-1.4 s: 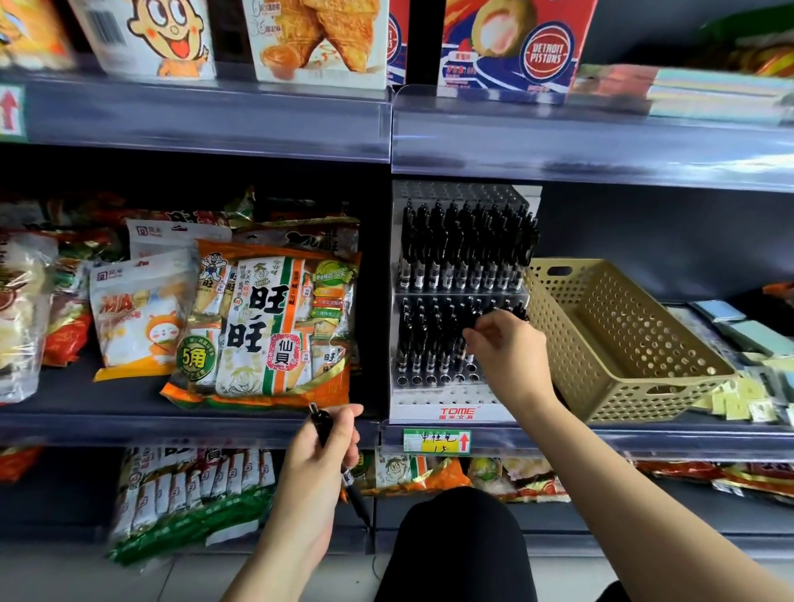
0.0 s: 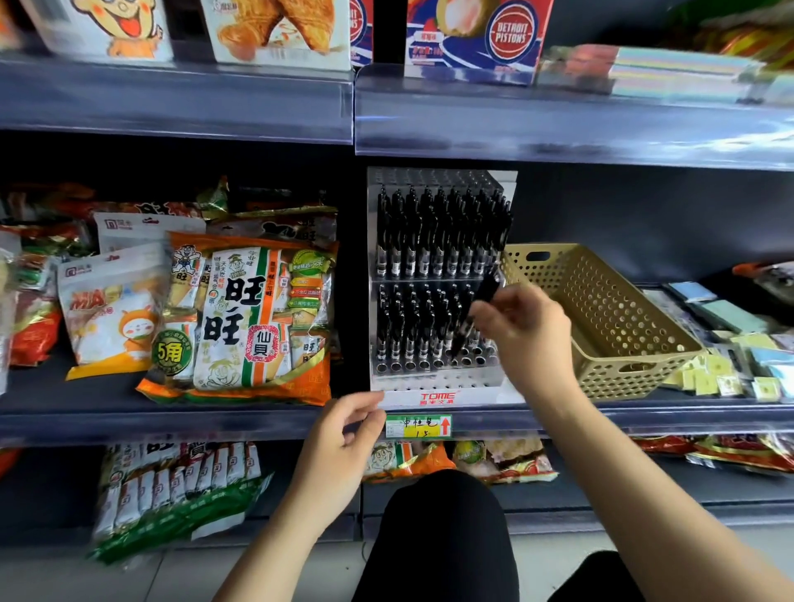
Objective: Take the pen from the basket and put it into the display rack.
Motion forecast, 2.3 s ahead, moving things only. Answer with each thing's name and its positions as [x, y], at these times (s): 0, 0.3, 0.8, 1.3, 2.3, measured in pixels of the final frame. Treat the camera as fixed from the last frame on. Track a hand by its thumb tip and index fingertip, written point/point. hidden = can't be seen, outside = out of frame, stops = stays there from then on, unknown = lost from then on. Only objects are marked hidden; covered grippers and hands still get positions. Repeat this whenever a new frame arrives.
black pen: [475, 310] [464, 311] [452, 338] hidden hidden
left hand: [383, 410]/[389, 389] [365, 414]/[371, 395] [370, 367]/[360, 349] [374, 364]/[367, 348] [372, 365]/[367, 351]
right hand: [473, 304]/[481, 301] [467, 294]/[475, 297] [452, 327]/[462, 335] [486, 360]/[509, 378] [589, 354]/[589, 367]

